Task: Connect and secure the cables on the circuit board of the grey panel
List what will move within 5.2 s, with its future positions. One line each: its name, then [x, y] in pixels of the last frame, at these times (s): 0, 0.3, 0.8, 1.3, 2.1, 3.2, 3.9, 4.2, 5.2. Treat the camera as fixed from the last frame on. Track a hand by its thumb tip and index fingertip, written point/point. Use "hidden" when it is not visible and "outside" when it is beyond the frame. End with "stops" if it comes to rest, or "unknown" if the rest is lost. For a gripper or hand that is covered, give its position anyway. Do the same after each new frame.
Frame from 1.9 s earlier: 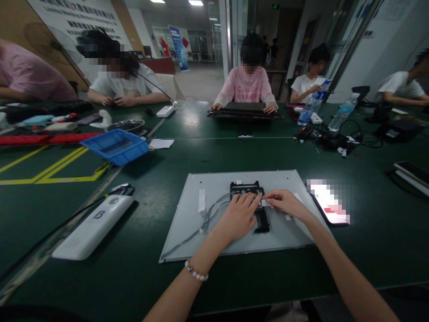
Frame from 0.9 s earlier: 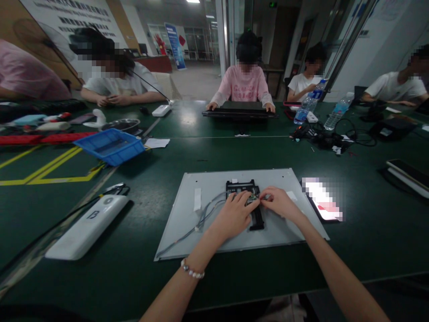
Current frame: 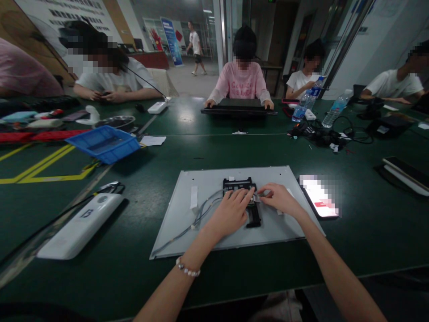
long white tape strip: [194, 197] [194, 197] [194, 197] [194, 197] [194, 197] [194, 197] [194, 197] [194, 197] [205, 205]
small white tape piece: [231, 179] [231, 179] [231, 179] [231, 179] [231, 179] [249, 178] [258, 179] stops
left hand: [245, 210]/[255, 191] [246, 210]/[255, 190] [246, 210]/[256, 191] [247, 211]/[256, 191] [247, 210]/[258, 192] [234, 176]/[236, 178] [238, 174]/[240, 171] [196, 188]/[199, 180] [200, 194]/[202, 195]
right hand: [262, 199]/[258, 195] [261, 203]/[257, 197] [262, 201]/[259, 200] [277, 190]/[276, 190] [277, 190]/[273, 191] [276, 188]/[273, 186] [277, 187]/[273, 186] [276, 188]/[272, 187] [241, 206]/[230, 193]

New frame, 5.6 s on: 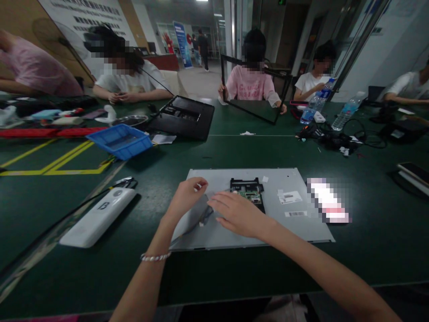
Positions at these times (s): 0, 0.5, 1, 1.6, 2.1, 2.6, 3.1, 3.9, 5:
long white tape strip: [208, 200] [214, 204] stops
left hand: [206, 187]/[208, 186] [213, 207]/[213, 197] [214, 207]/[214, 196] [216, 203]/[214, 197] [216, 202]/[214, 197] [217, 202]/[215, 197] [217, 201]/[215, 197] [217, 202]/[214, 197] [218, 189]/[220, 187]
right hand: [218, 220]/[208, 206] [215, 237]/[212, 223] [215, 249]/[212, 228] [215, 248]/[211, 229] [216, 247]/[211, 229] [216, 247]/[212, 229] [217, 246]/[212, 229] [221, 238]/[214, 224] [286, 185]/[283, 182]

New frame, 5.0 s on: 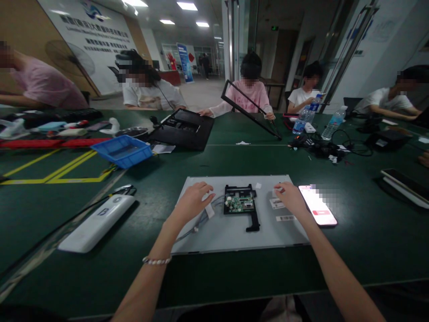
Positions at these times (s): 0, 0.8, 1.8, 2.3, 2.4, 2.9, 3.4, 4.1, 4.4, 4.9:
long white tape strip: [209, 209] [201, 203] [205, 195] [206, 191] stops
left hand: [213, 195]/[215, 193] [210, 206]/[213, 208] [213, 197]/[216, 196] [242, 192]/[240, 174] [243, 197]/[239, 176] [242, 203]/[236, 183] [242, 203]/[235, 181] [236, 214]/[232, 181] stops
right hand: [277, 191]/[275, 188] [266, 186]/[263, 186] [270, 190]/[264, 189] [266, 190]/[263, 188] stops

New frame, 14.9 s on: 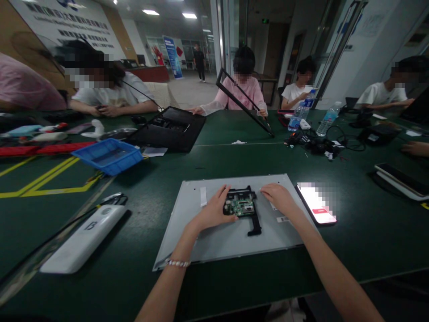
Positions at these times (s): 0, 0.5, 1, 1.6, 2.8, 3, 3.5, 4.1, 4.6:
right hand: [265, 194]/[260, 193] [248, 186]/[243, 184] [245, 191]/[241, 192] [244, 191]/[242, 192] [279, 195]/[272, 189] [281, 196]/[275, 187] [274, 197]/[271, 192] stops

